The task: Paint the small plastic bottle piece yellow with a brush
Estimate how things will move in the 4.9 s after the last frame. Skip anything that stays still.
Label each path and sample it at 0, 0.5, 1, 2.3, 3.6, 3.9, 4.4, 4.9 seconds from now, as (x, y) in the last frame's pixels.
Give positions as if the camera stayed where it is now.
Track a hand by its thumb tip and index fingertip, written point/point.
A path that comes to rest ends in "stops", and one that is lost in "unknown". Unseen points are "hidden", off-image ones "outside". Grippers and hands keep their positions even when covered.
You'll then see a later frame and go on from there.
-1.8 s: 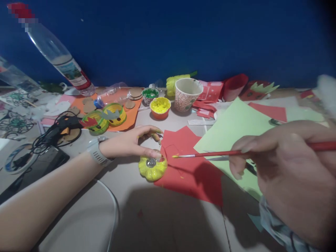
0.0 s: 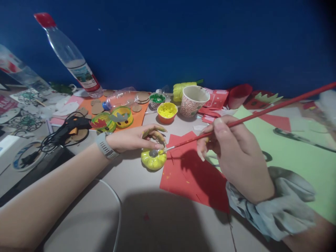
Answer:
red paintbrush: (234, 124) (227, 123) (224, 123) (224, 124) (241, 144) (245, 152) (256, 160) (244, 146)
right hand: (216, 121)/(207, 133) (212, 121)/(207, 133) (211, 120)/(208, 132) (214, 121)/(207, 133) (228, 136)/(220, 146) (226, 145)/(217, 156) (234, 154)/(226, 165) (226, 141)/(220, 150)

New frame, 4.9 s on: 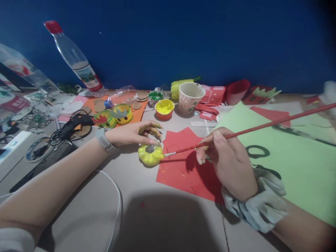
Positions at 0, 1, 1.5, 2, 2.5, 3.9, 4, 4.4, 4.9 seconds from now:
red paintbrush: (231, 136) (237, 140) (233, 127) (224, 131) (220, 130) (223, 131) stops
left hand: (157, 143)/(164, 130) (157, 142)/(163, 130) (157, 143)/(163, 130) (157, 146)/(165, 131) (161, 146)/(167, 132) (128, 131)/(138, 125) (141, 147)/(144, 131) (157, 173)/(146, 131) (156, 169)/(141, 129)
right hand: (215, 132)/(210, 141) (222, 136)/(212, 146) (220, 125)/(211, 136) (216, 125)/(211, 133) (219, 125)/(214, 131) (228, 123)/(218, 130) (227, 123)/(218, 131) (227, 123)/(218, 131) (225, 124)/(217, 131)

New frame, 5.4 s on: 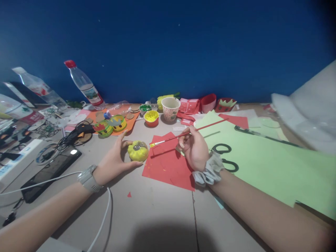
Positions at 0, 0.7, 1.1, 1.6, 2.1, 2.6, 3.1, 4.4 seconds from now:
red paintbrush: (189, 133) (201, 126) (213, 139) (209, 152) (212, 155) (211, 151) (211, 145) (212, 148)
yellow-painted plastic bottle base: (138, 151) (147, 167) (147, 168) (148, 166) (148, 167) (148, 167) (149, 166) (146, 165)
left hand: (141, 161)/(125, 129) (147, 183)/(139, 138) (141, 209)/(146, 156) (144, 207)/(150, 158) (146, 203)/(150, 159) (144, 205)/(151, 159) (142, 205)/(150, 159) (143, 201)/(150, 157)
right hand: (190, 127)/(186, 132) (204, 121)/(200, 125) (207, 133)/(201, 142) (199, 150)/(192, 157) (195, 152)/(191, 162) (198, 148)/(192, 157) (198, 143)/(192, 152) (198, 145)/(193, 154)

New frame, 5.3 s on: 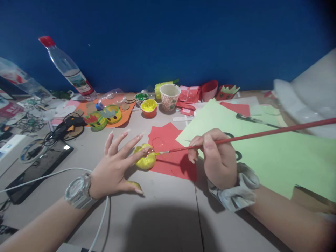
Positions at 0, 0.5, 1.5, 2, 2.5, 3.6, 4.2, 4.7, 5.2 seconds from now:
red paintbrush: (220, 141) (222, 144) (211, 124) (205, 126) (195, 131) (200, 132) (200, 131) (198, 133) (217, 143)
left hand: (144, 193)/(149, 149) (144, 194)/(149, 149) (136, 189)/(146, 151) (138, 208)/(148, 152) (136, 203)/(149, 152) (131, 191)/(150, 151) (128, 189)/(149, 151) stops
right hand: (205, 137)/(198, 146) (207, 139)/(198, 147) (199, 123)/(197, 132) (201, 125)/(200, 129) (187, 135)/(187, 136) (189, 136)/(190, 138) (187, 137)/(187, 139) (187, 135)/(186, 139) (190, 150)/(183, 155)

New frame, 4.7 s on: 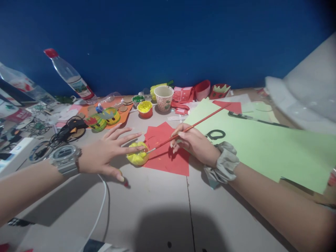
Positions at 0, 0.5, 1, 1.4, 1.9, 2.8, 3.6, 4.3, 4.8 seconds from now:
red paintbrush: (187, 130) (200, 137) (200, 141) (193, 133) (189, 135) (205, 139) (179, 192) (191, 188) (197, 126)
yellow-painted plastic bottle base: (138, 153) (137, 154) (137, 154) (137, 154) (138, 154) (140, 147) stops
left hand: (124, 184)/(144, 149) (125, 182)/(144, 148) (125, 184)/(143, 148) (124, 184)/(144, 148) (123, 182)/(143, 148) (131, 171)/(146, 140) unknown
right hand: (177, 133)/(176, 136) (177, 145)/(170, 150) (175, 150)/(171, 155) (177, 141)/(173, 147) (173, 142)/(170, 147) (180, 147)/(172, 152) (166, 184)/(166, 183) (169, 175)/(170, 178) (188, 122)/(185, 131)

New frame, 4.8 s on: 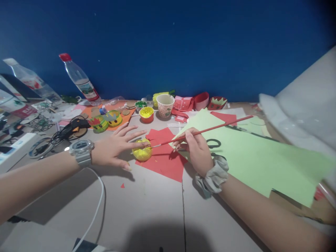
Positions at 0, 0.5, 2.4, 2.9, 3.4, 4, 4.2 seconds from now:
red paintbrush: (194, 134) (201, 132) (149, 89) (154, 70) (190, 142) (190, 150) (191, 153)
yellow-painted plastic bottle base: (142, 150) (141, 150) (132, 147) (130, 146) (132, 143) (135, 144) (136, 144)
left hand: (132, 173)/(148, 144) (129, 170)/(148, 144) (125, 143)/(145, 141) (121, 140)/(143, 139) (119, 148)/(140, 143) (123, 151)/(142, 143) (123, 151)/(142, 143)
right hand: (186, 130)/(183, 138) (196, 127)/(191, 136) (139, 101)/(142, 94) (141, 78)/(147, 88) (181, 137)/(175, 140) (171, 145)/(167, 151) (171, 147)/(166, 152)

